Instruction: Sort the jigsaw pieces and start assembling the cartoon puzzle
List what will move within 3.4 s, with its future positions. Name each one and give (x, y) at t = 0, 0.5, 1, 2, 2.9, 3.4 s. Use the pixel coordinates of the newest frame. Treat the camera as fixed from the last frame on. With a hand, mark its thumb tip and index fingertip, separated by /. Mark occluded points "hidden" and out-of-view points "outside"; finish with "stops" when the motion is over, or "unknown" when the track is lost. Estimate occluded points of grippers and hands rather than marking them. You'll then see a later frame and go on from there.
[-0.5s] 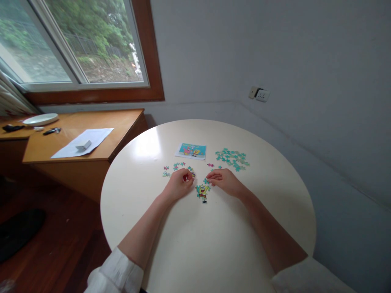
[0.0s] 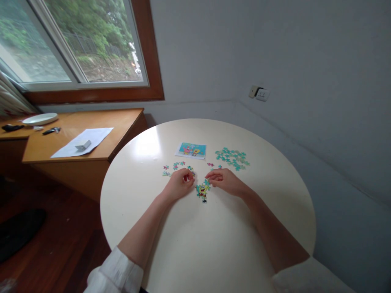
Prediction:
small pale jigsaw piece: (194, 177) (195, 184) (195, 185) (195, 184) (189, 172) (184, 168)
left hand: (192, 180)/(191, 182) (196, 185)/(194, 185) (196, 187)/(195, 186) (195, 186)/(195, 187) (188, 174)/(189, 177) (178, 171)/(186, 170)
right hand: (209, 182)/(206, 181) (212, 188)/(209, 188) (212, 190)/(209, 191) (210, 188)/(208, 187) (204, 179)/(203, 178) (206, 179)/(203, 178)

